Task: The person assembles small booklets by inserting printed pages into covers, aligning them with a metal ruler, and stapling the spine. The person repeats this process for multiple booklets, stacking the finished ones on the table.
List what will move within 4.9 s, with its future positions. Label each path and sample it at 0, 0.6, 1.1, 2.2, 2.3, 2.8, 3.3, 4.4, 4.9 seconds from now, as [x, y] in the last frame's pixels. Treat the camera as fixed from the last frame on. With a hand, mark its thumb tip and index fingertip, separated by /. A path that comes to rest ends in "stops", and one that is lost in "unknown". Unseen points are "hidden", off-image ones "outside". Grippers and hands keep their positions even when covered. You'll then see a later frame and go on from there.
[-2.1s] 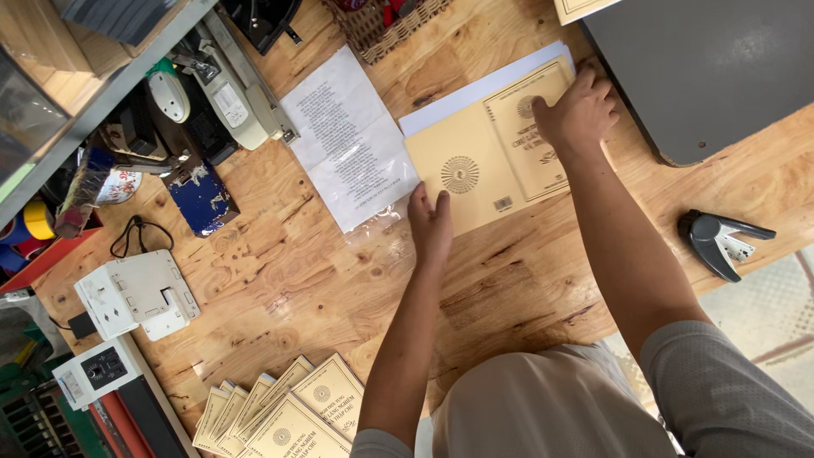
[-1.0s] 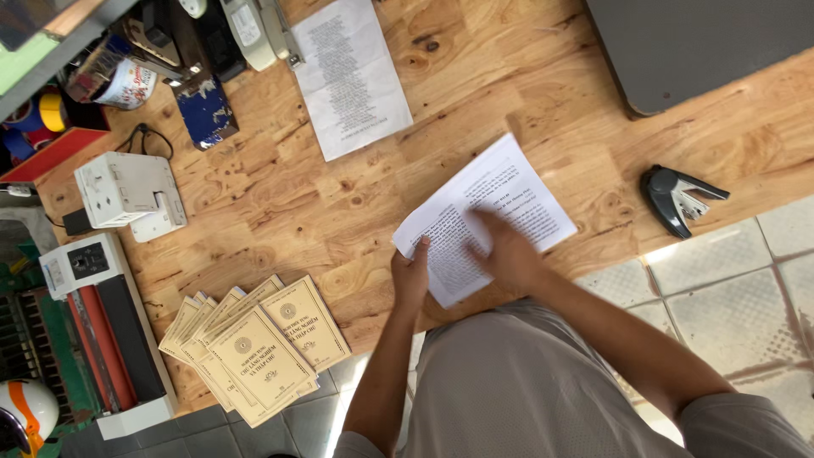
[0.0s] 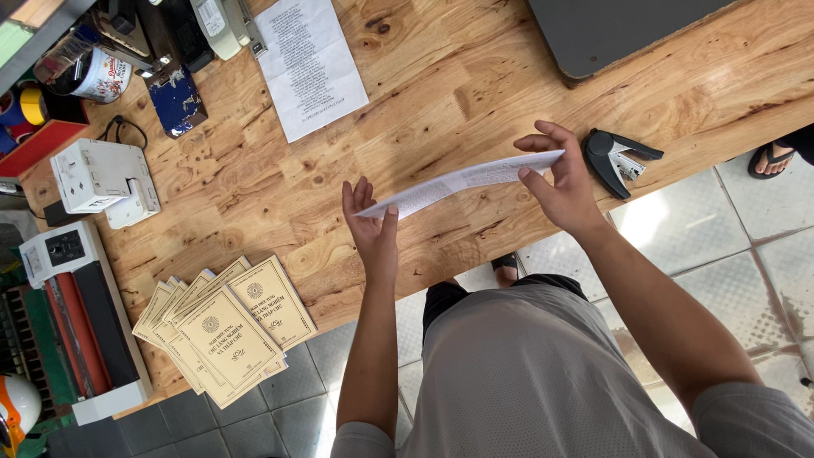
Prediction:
yellow-covered booklet with white pages: [458, 181] [459, 173] [451, 171] [459, 195] stops
left hand: [392, 204]/[359, 187] [403, 204]/[393, 193] [432, 211]/[427, 207] [456, 218]/[441, 194] [454, 215]/[440, 193] [451, 199]/[437, 186] [431, 205]/[423, 197] stops
right hand: [524, 171]/[534, 141] [517, 175]/[524, 146] [496, 205]/[497, 198] [483, 217]/[478, 174] [480, 218]/[475, 174] [458, 196]/[458, 144] [455, 197]/[452, 156] stops

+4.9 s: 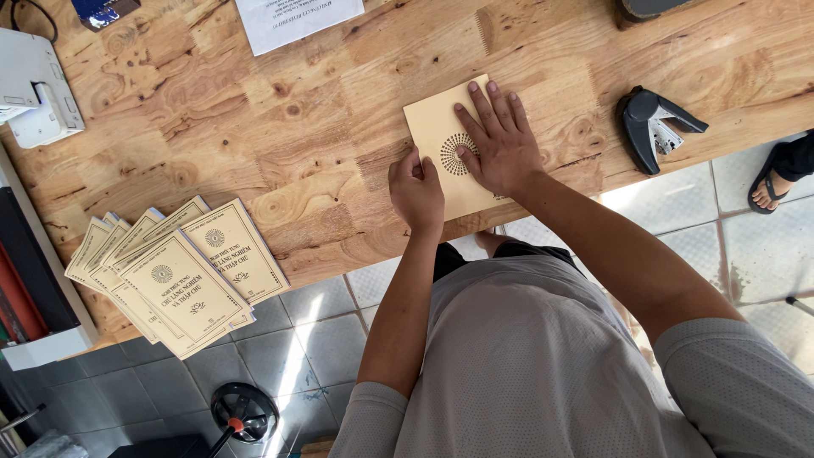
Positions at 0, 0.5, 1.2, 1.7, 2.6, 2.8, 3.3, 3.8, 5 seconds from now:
yellow-covered booklet with white pages: [459, 149] [458, 145] [462, 146] [457, 144] [462, 148] [462, 147] [457, 141] [463, 143] [442, 161]
small black stapler: [654, 126] [654, 126] [655, 128] [529, 174] [508, 109] [503, 96] [528, 180] [589, 148] [661, 100]
left hand: [426, 160]/[418, 149] [499, 179]/[468, 125] [515, 201]/[476, 123] [512, 198]/[468, 118] [512, 195]/[469, 125] [487, 172]/[464, 121] [474, 169]/[464, 119] [474, 167]/[464, 118] [396, 213]/[385, 186]
right hand: [457, 150]/[460, 105] [459, 148]/[459, 101] [663, 107]/[672, 105] [494, 158]/[521, 152] unknown

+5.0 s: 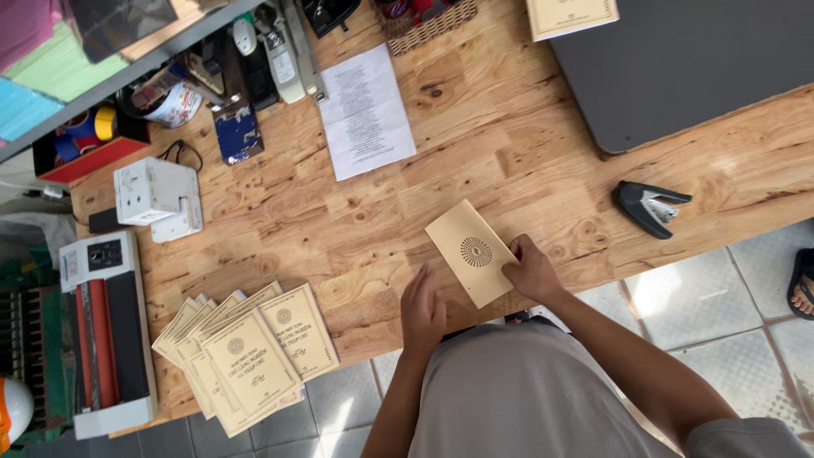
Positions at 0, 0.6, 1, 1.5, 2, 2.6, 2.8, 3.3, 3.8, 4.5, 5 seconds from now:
yellow-covered booklet with white pages: [473, 252] [439, 253] [454, 262] [399, 262] [333, 264] [361, 258] [365, 255] [378, 256] [382, 253] [410, 277] [432, 291]
printed sheet in clear plastic sleeve: [365, 112] [365, 112] [365, 112] [365, 112] [356, 114] [420, 108] [490, 94] [566, 129] stops
long-reach gray metal stapler: [303, 48] [303, 48] [303, 48] [303, 48] [303, 48] [303, 48] [303, 48] [303, 48] [289, 37] [374, 146] [396, 185]
left hand: [437, 291]/[429, 270] [402, 256]/[391, 241] [409, 259]/[411, 263] [373, 307]/[377, 299] [309, 306]/[311, 294] [321, 282]/[335, 272] [326, 278]/[340, 268] [351, 290]/[356, 281] [364, 292]/[370, 291] [388, 313]/[394, 307] [402, 324]/[408, 318]
right hand: [503, 264]/[512, 250] [466, 270]/[478, 241] [512, 274]/[510, 272] [456, 267]/[447, 261] [395, 146]/[421, 132] [473, 122]/[478, 110] [563, 94]/[565, 84] [475, 88]/[493, 63] [310, 80]/[322, 63] [428, 212]/[443, 205] [468, 253]/[483, 240]

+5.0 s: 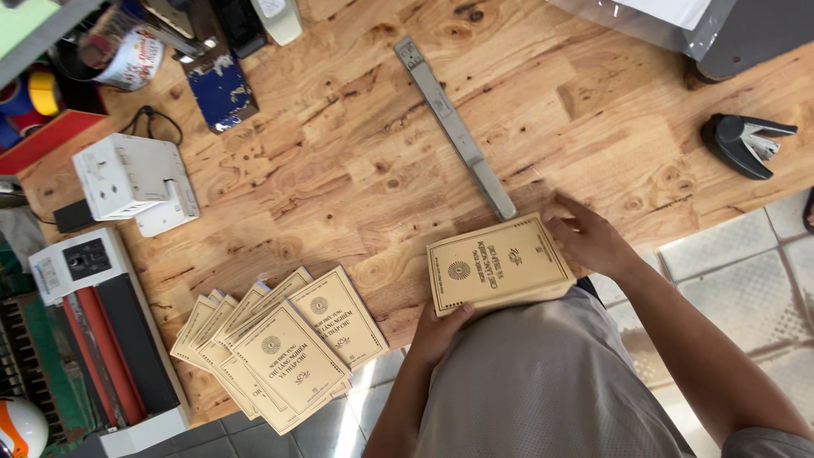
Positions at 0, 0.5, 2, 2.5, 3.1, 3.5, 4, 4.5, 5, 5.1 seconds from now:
yellow-covered booklet with white pages: [499, 265] [506, 254] [505, 240] [507, 240] [488, 216] stops
long-reach gray metal stapler: [454, 127] [454, 127] [454, 127] [454, 127] [454, 127] [454, 127] [462, 162] [468, 159] [463, 153] [463, 151]
left hand: [469, 305]/[470, 296] [478, 283]/[481, 274] [485, 261]/[492, 259] [482, 259]/[486, 261] [467, 237]/[468, 239] stops
right hand: [545, 219]/[552, 200] [561, 246]/[546, 234] [548, 239]/[541, 229] [548, 238]/[544, 229] [516, 211]/[533, 175] [526, 173]/[528, 146] [458, 163]/[479, 121] [462, 157]/[483, 119] stops

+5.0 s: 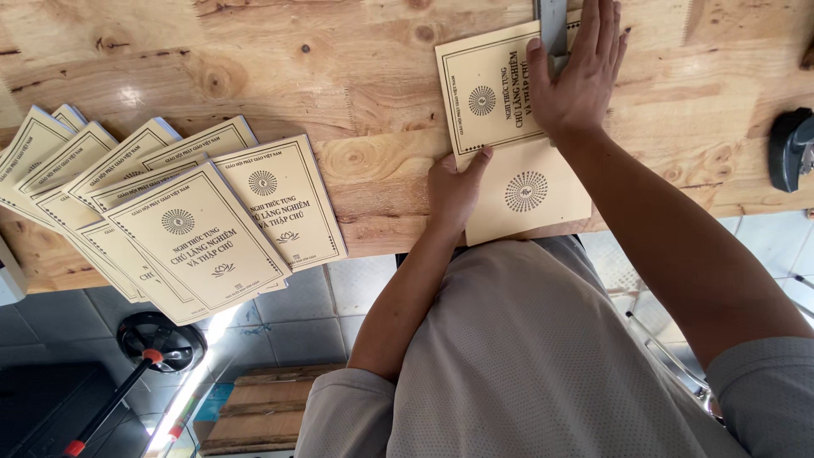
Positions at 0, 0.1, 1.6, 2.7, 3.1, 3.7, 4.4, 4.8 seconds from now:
yellow-covered booklet with white pages: [515, 134] [515, 134] [579, 116] [584, 115] [595, 109] [580, 118] [672, 182] [651, 167]
long-reach gray metal stapler: [553, 33] [554, 31] [556, 29] [558, 22] [564, 9] outside stops
left hand: [489, 149]/[487, 154] [490, 150]/[488, 154] [523, 132]/[517, 135] [525, 134]/[521, 138] [530, 135]/[528, 140] [522, 139]/[517, 142] [545, 198]/[534, 196] [542, 135]/[601, 137]
right hand: [534, 40]/outside [535, 42]/outside [530, 31]/outside [534, 30]/outside [539, 33]/outside [653, 77]/[692, 39] [700, 241]/[712, 244] [611, 307]/[621, 293]

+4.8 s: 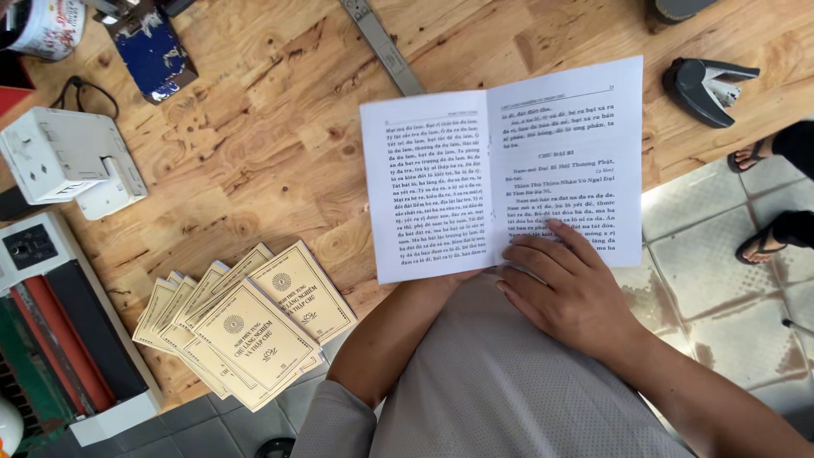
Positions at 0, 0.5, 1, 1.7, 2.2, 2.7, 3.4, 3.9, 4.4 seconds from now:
yellow-covered booklet with white pages: [502, 172] [478, 183] [486, 189] [544, 162] [578, 133] [597, 120] [607, 121] [598, 133] [596, 123]
left hand: [436, 181]/[481, 165] [428, 197]/[465, 187] [462, 187]/[488, 190] [504, 142]/[502, 140] [582, 143]/[564, 90] [589, 146]/[565, 93] [593, 143]/[573, 87] [588, 135]/[559, 89] [584, 143]/[550, 96]
right hand: [504, 287]/[502, 272] [537, 269]/[535, 260] [571, 225]/[585, 173] [566, 192]/[561, 169] [589, 156]/[593, 144] [594, 154]/[591, 141] [599, 150]/[594, 137] [606, 163]/[601, 154] [607, 162]/[603, 156]

